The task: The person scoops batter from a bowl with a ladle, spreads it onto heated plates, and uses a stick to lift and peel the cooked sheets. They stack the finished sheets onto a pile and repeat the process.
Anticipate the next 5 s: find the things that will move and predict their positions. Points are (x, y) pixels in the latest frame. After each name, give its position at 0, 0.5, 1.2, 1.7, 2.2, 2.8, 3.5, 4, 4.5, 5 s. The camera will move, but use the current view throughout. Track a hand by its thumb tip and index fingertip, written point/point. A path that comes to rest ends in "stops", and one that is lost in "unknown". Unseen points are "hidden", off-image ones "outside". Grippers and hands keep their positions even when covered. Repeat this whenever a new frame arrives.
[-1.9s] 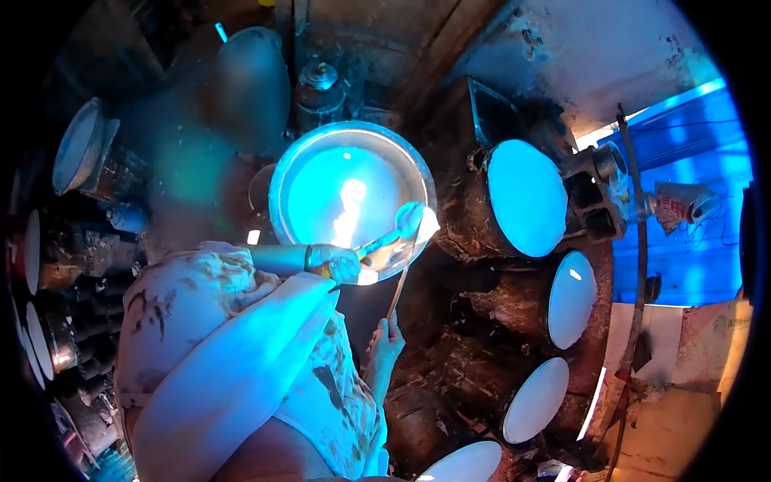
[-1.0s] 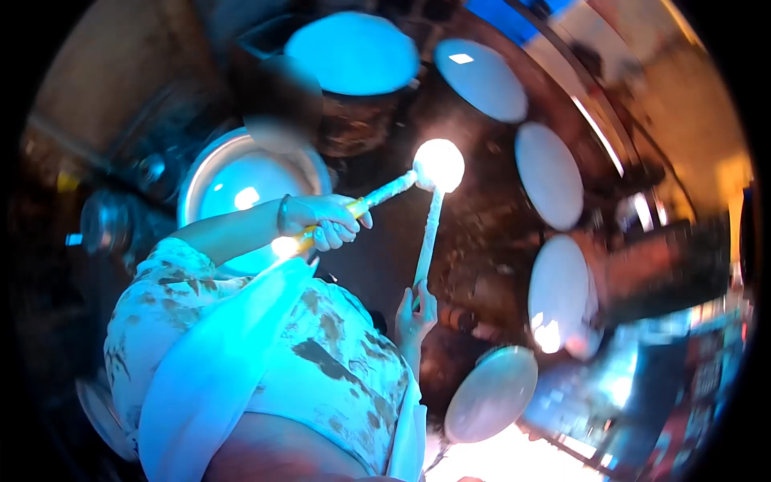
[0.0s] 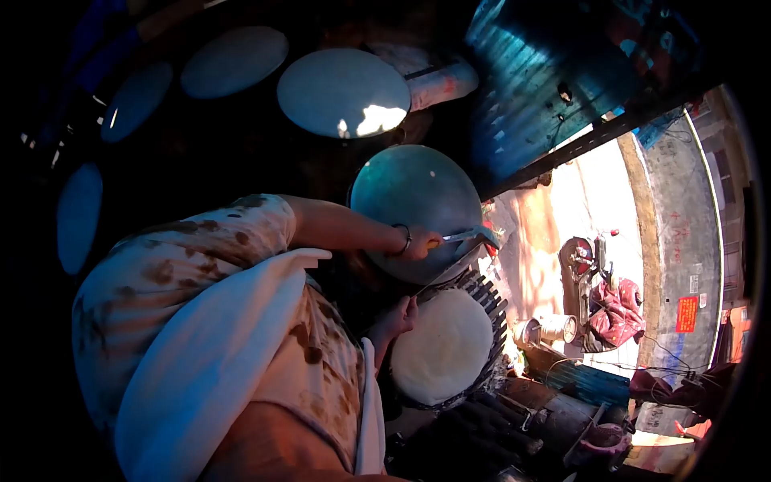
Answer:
metal ladle with yellow handle: (452, 239) (453, 216) (423, 173) (348, 183) (310, 153) (278, 124) (284, 141) (295, 159) (211, 200) (172, 237)
long flat wooden stick: (436, 280) (438, 270) (425, 221) (467, 235) (417, 220) (447, 212) (412, 244) (450, 242) (351, 191) (346, 267)
left hand: (423, 246)/(439, 242) (424, 221)/(442, 220) (393, 191)/(407, 179) (311, 220)/(318, 201) (279, 207)/(292, 191) (273, 168)/(285, 146) (273, 191)/(288, 166) (282, 204)/(293, 184) (207, 245)/(219, 222) (176, 275)/(186, 252)
right hand: (406, 290)/(412, 288) (415, 267)/(417, 265) (418, 242)/(420, 240) (440, 244)/(441, 243) (428, 253)/(428, 249) (446, 242)/(444, 237) (451, 269)/(447, 263) (463, 277)/(460, 269) (324, 204)/(325, 199) (324, 258)/(327, 255)

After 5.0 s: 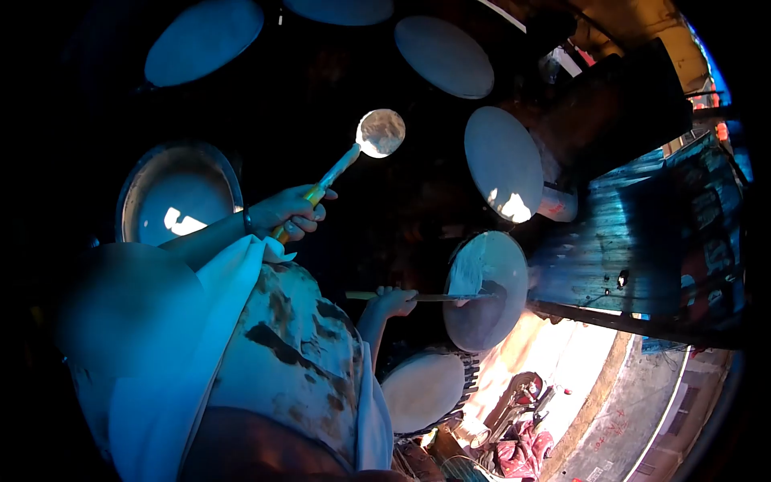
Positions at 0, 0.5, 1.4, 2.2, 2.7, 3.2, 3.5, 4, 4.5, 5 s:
metal ladle with yellow handle: (337, 170) (390, 199) (424, 218) (414, 234) (408, 223) (459, 223) (500, 281) (465, 292) (464, 305) (490, 294)
long flat wooden stick: (422, 296) (432, 306) (436, 331) (438, 351) (455, 315) (461, 326) (451, 325) (451, 302) (454, 330) (474, 308)
left hand: (316, 208)/(333, 192) (365, 228)/(377, 220) (389, 243)/(402, 232) (394, 247)/(399, 245) (378, 245)/(387, 235) (424, 240)/(438, 232) (482, 294)/(483, 287) (453, 307)/(449, 305) (446, 322)/(447, 317) (477, 305)/(478, 305)
right hand: (412, 277)/(412, 275) (414, 290)/(406, 287) (402, 357)/(403, 355) (435, 335)/(439, 335) (445, 319)/(447, 315) (443, 354)/(445, 346) (406, 356)/(419, 355) (433, 320)/(433, 307) (416, 328)/(420, 320) (439, 325)/(443, 316)

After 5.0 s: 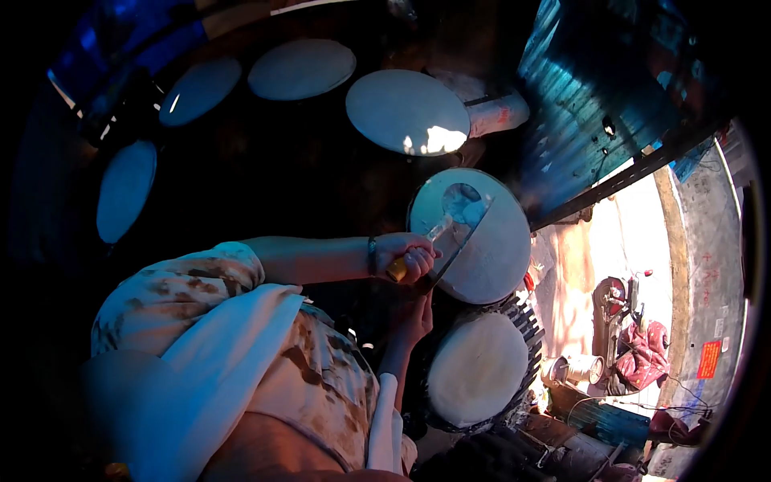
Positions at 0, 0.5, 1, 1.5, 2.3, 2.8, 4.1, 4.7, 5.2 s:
metal ladle with yellow handle: (436, 231) (413, 191) (360, 216) (412, 290) (353, 239) (345, 188) (100, 229) (108, 161) (93, 261)
long flat wooden stick: (452, 257) (458, 266) (404, 276) (432, 342) (421, 257) (481, 336) (288, 91) (216, 83) (167, 154)
left hand: (429, 251)/(433, 251) (403, 196)/(414, 202) (352, 254)/(358, 250) (371, 294)/(382, 288) (352, 259)/(361, 259) (343, 196)/(352, 199) (109, 231)/(111, 221) (111, 167)/(114, 163) (101, 252)/(99, 247)
right hand: (424, 295)/(429, 284) (471, 297)/(477, 287) (392, 319)/(400, 313) (406, 352)/(415, 347) (385, 309)/(402, 300) (459, 356)/(469, 356) (281, 93)/(287, 96) (212, 94)/(217, 96) (178, 150)/(182, 160)

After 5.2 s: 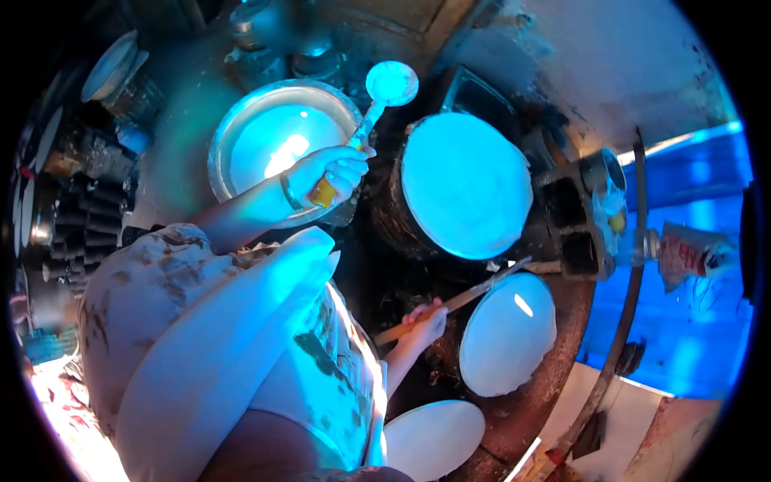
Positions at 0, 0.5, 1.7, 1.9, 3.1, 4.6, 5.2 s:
metal ladle with yellow handle: (364, 129) (303, 85) (286, 87) (299, 89) (256, 451) (298, 290) (270, 170)
long flat wooden stick: (455, 301) (354, 217) (564, 233) (576, 285) (79, 405) (227, 446) (335, 273)
round white cooked sheet: (466, 184) (466, 184) (492, 182) (491, 190) (130, 411) hidden hidden
left hand: (364, 152)/(375, 153) (298, 99)/(310, 97) (290, 103)/(299, 98) (299, 107)/(308, 106) (257, 443)/(247, 452) (289, 317)/(275, 301) (297, 167)/(297, 171)
right hand: (440, 321)/(429, 313) (336, 244)/(326, 250) (512, 230)/(510, 239) (488, 266)/(492, 272) (87, 389)/(87, 384) (240, 399)/(245, 399) (279, 293)/(279, 294)

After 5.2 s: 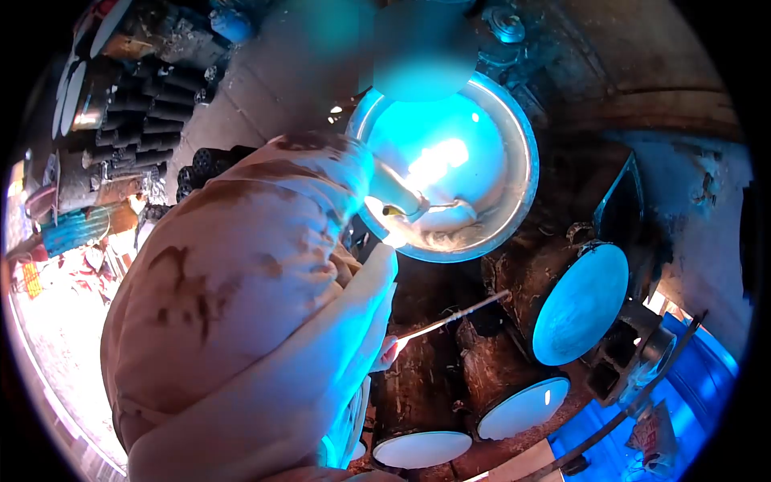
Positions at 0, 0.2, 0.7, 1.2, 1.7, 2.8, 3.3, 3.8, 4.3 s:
metal ladle with yellow handle: (429, 210) (414, 231) (447, 256) (380, 128) (591, 292) (599, 339) (611, 319) (619, 291) (566, 271)
long flat wooden stick: (443, 322) (441, 287) (454, 295) (503, 192) (554, 306) (551, 356) (542, 353) (570, 332) (572, 353)
left hand: (464, 230)/(460, 230) (446, 246)/(444, 251) (413, 269)/(426, 271) (396, 155)/(405, 163) (561, 300)/(559, 299) (581, 326)/(589, 328) (594, 306)/(602, 310) (592, 289)/(608, 282) (531, 286)/(547, 263)
right hand: (382, 318)/(380, 316) (399, 317)/(396, 314) (426, 325)/(419, 322) (457, 277)/(480, 259) (507, 317)/(520, 316) (548, 359)/(550, 356) (555, 345)/(555, 342) (569, 342)/(568, 339) (567, 353)/(567, 352)

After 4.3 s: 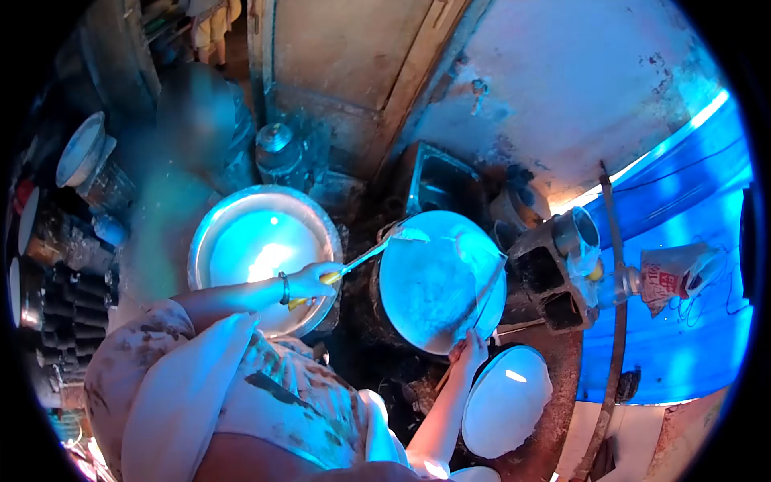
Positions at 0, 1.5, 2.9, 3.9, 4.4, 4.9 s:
metal ladle with yellow handle: (361, 259) (321, 224) (232, 240) (252, 243) (271, 250) (284, 257)
long flat wooden stick: (475, 319) (484, 293) (360, 258) (357, 321) (395, 367) (450, 362)
left hand: (333, 290)/(343, 266) (300, 275)/(324, 247) (224, 264)/(239, 260) (241, 259)/(248, 263) (258, 262)/(278, 262) (273, 266)/(288, 272)
right hand: (468, 323)/(470, 323) (485, 309)/(484, 317) (347, 257)/(349, 259) (338, 335)/(333, 341) (379, 376)/(371, 380) (440, 367)/(436, 365)

